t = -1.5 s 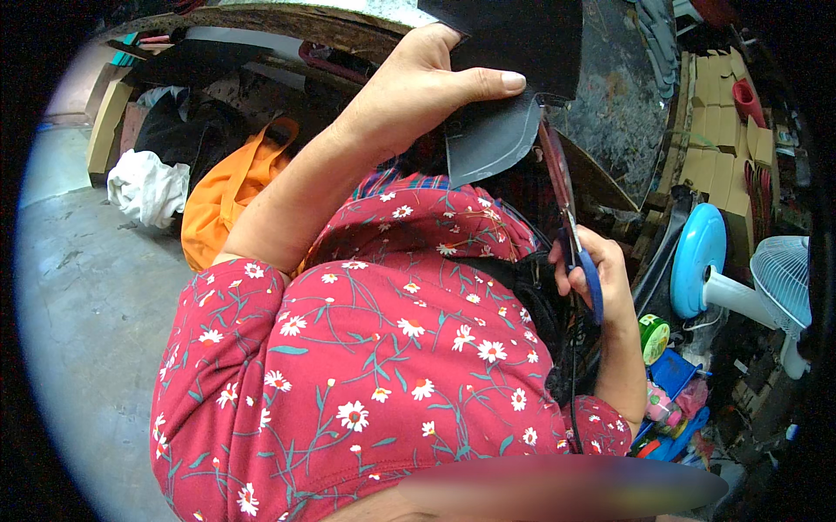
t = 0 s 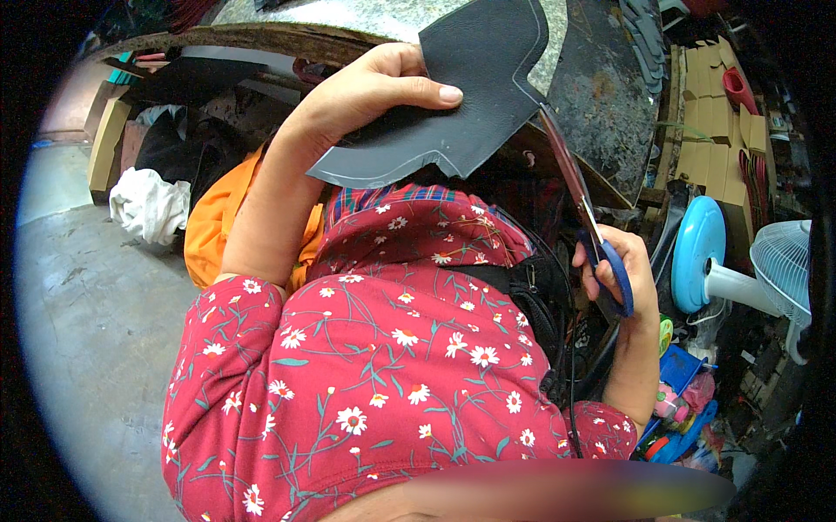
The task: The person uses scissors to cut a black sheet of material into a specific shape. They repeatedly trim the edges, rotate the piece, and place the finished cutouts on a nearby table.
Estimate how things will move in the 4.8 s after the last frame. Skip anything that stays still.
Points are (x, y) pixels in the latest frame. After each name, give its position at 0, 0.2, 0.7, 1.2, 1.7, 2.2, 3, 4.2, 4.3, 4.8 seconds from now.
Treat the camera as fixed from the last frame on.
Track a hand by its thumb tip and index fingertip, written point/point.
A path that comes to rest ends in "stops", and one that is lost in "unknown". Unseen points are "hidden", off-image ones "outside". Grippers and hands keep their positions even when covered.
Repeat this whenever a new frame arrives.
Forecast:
blue-handled scissors: (589, 219) (588, 218) (584, 218) (578, 213) (568, 208) (568, 202) (580, 191) (569, 196) (567, 199) (567, 203)
black wing-shaped cutout with chalk outline: (464, 111) (464, 111) (463, 111) (471, 115) (482, 134) (490, 147) (518, 134) (466, 56) stops
left hand: (458, 94)/(411, 99) (456, 95)/(406, 100) (454, 95)/(408, 100) (462, 112)/(436, 119) (465, 131)/(478, 117) (481, 142)/(456, 148) (511, 153)/(523, 141) (485, 82)/(488, 77) (485, 76)/(493, 78) (489, 73)/(507, 75)
right hand: (590, 267)/(581, 261) (590, 267)/(580, 259) (595, 263)/(573, 261) (605, 267)/(566, 263) (601, 264)/(556, 257) (604, 262)/(552, 244) (606, 235)/(555, 240) (559, 239)/(559, 243) (558, 243)/(557, 244) (570, 251)/(554, 247)

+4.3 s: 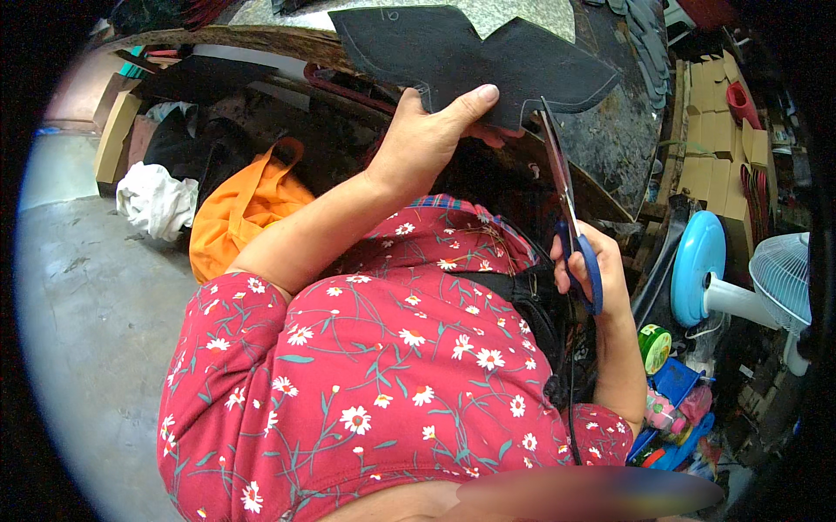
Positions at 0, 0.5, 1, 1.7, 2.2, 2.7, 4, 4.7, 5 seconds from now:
blue-handled scissors: (568, 211) (568, 215) (565, 220) (560, 221) (638, 163) (634, 86) (664, 90) (654, 84) (656, 87)
black wing-shaped cutout with chalk outline: (475, 69) (478, 69) (477, 67) (469, 65) (464, 50) (517, 98) hidden hidden hidden
left hand: (493, 90)/(501, 92) (497, 87)/(513, 90) (494, 90)/(509, 95) (489, 86)/(499, 95) (467, 85)/(459, 63) (429, 74)/(470, 47) (558, 23)/outside (573, 15)/(578, 18) (534, 101)/(550, 91)
right hand: (558, 253)/(557, 254) (569, 261)/(554, 257) (555, 265)/(555, 258) (552, 266)/(554, 262) (634, 198)/(613, 199) (628, 100)/(615, 101) (653, 93)/(627, 99) (649, 93)/(618, 95) (652, 97)/(619, 98)

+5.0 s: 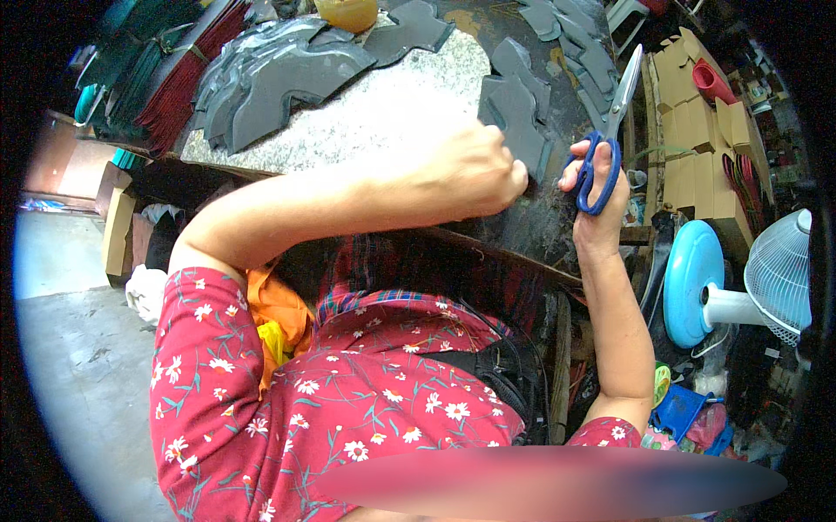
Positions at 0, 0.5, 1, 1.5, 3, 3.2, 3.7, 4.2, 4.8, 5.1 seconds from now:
blue-handled scissors: (610, 128) (603, 129) (604, 128) (592, 126) (585, 135) (585, 134) (601, 128) (573, 159) stops
small stack of dark gray cutouts: (509, 124) (423, 126) (425, 151) (434, 139) (433, 49) (431, 48) (426, 42) (418, 34) stops
black wing-shaped cutout with white number: (520, 68) (513, 96) (513, 96) (513, 96) (513, 96) (513, 96) (534, 125) (433, 118) (433, 187) (429, 187)
left hand: (490, 180)/(504, 165) (419, 210)/(424, 189) (398, 142)/(387, 121) (406, 240)/(435, 176) (432, 50)/(441, 22) (467, 39)/(475, 22) (514, 73)/(529, 63) (421, 102)/(453, 81) (428, 132)/(421, 108) (417, 122)/(428, 108)
right hand: (605, 142)/(576, 150) (594, 147)/(571, 157) (595, 147)/(571, 155) (581, 147)/(564, 154) (568, 159)/(558, 167) (574, 155)/(555, 163) (581, 151)/(567, 152) (574, 164)/(587, 162) (459, 141)/(463, 122) (430, 123)/(439, 116)

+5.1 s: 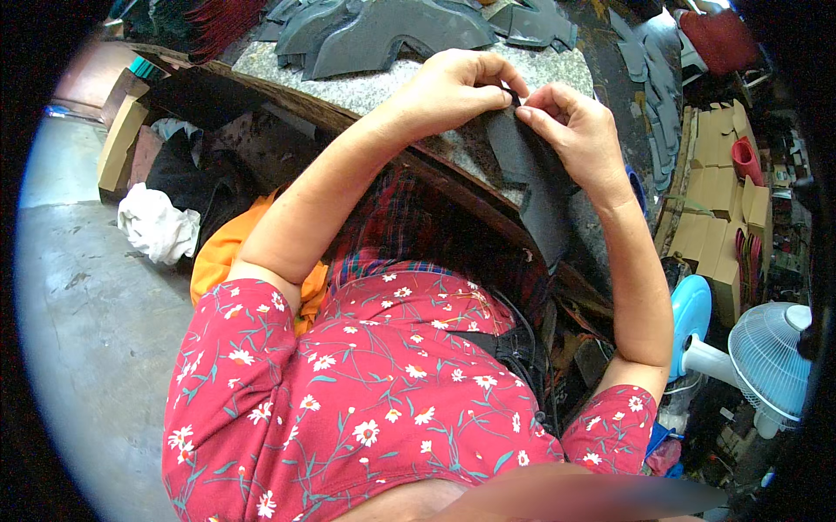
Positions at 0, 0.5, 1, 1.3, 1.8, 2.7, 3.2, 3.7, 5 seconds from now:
blue-handled scissors: (635, 185) (635, 185) (635, 185) (615, 179) (630, 188) (634, 164) (603, 189) (602, 197) (589, 198)
black wing-shaped cutout with white number: (538, 176) (537, 185) (559, 186) (555, 187) (540, 191) (534, 176) (525, 176) (524, 180) (512, 174)
left hand: (508, 104)/(519, 94) (509, 117)/(529, 77) (510, 121)/(546, 86) (506, 109)/(526, 86) (498, 141)/(498, 109) (508, 149)/(505, 127) (509, 154)/(500, 137) (509, 156)/(504, 138) (502, 151)/(494, 133)
right hand: (520, 110)/(528, 107) (525, 111)/(532, 109) (592, 114)/(588, 103) (621, 191)/(626, 164) (653, 173)/(648, 163) (566, 129)/(577, 116) (548, 155)/(555, 152) (548, 156)/(556, 153) (541, 157)/(547, 152)

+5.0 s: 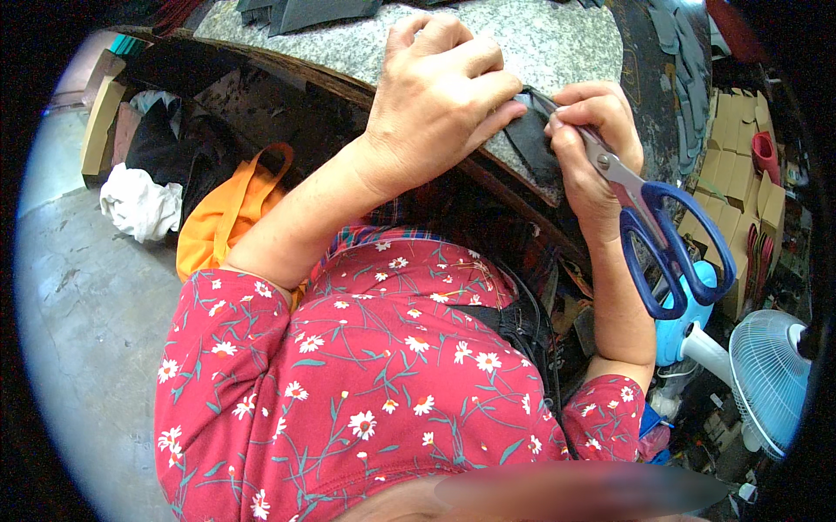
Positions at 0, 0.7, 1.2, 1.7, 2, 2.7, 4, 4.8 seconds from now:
blue-handled scissors: (619, 177) (621, 173) (615, 173) (632, 170) (631, 171) (612, 175) (620, 157) (647, 110)
black wing-shaped cutout with white number: (536, 144) (536, 144) (535, 147) (542, 149) (541, 150) (532, 142) (532, 142) (584, 184)
left hand: (515, 110)/(507, 89) (516, 105)/(510, 88) (512, 111)/(505, 93) (514, 109)/(510, 91) (514, 112)/(504, 91) (512, 98)/(507, 83) (503, 97)/(499, 84) (545, 68)/(561, 63)
right hand: (558, 120)/(567, 115) (558, 122)/(566, 115) (556, 126)/(564, 119) (564, 118)/(572, 113) (562, 119)/(570, 114) (556, 127)/(562, 120) (549, 111)/(550, 103) (644, 110)/(633, 91)

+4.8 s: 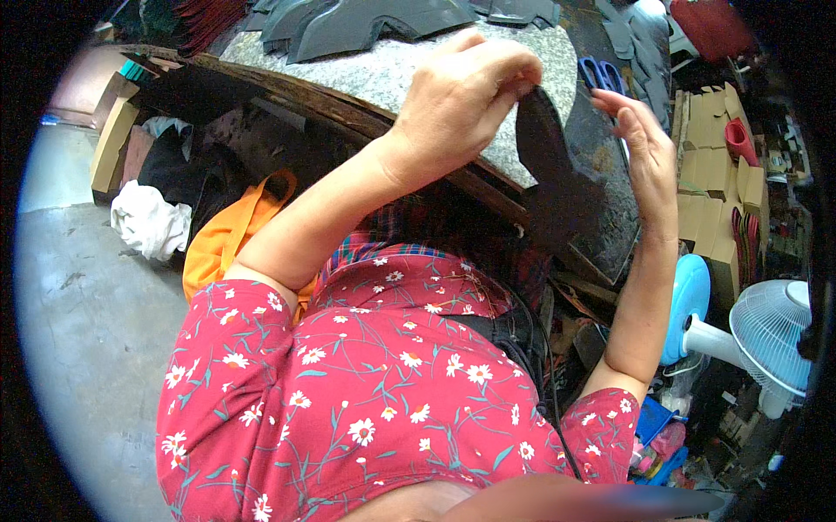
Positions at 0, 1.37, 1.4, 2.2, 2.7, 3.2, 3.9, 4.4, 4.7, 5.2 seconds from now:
blue-handled scissors: (611, 111) (613, 81) stops
black wing-shaped cutout with white number: (559, 185) (511, 169) (511, 171) (563, 124) (509, 93) (513, 116) (505, 147) (498, 133) (496, 120) (484, 120)
claw hammer: hidden hidden hidden outside outside outside (657, 62) (611, 84) (610, 82) (615, 113)
left hand: (515, 85)/(528, 79) (545, 100)/(547, 94) (545, 100)/(546, 93) (526, 139)/(535, 80) (484, 95)/(490, 31) (495, 106)/(519, 48) (498, 109)/(508, 52) (493, 94)/(490, 44) (487, 84)/(488, 45) (474, 87)/(475, 73)
right hand: (613, 113)/(603, 99) (544, 121)/(536, 116) (545, 120)/(536, 115) (607, 75)/(590, 79) outside outside (675, 99)/(669, 75) (608, 114)/(615, 87) (611, 115)/(616, 89) (631, 133)/(639, 110)

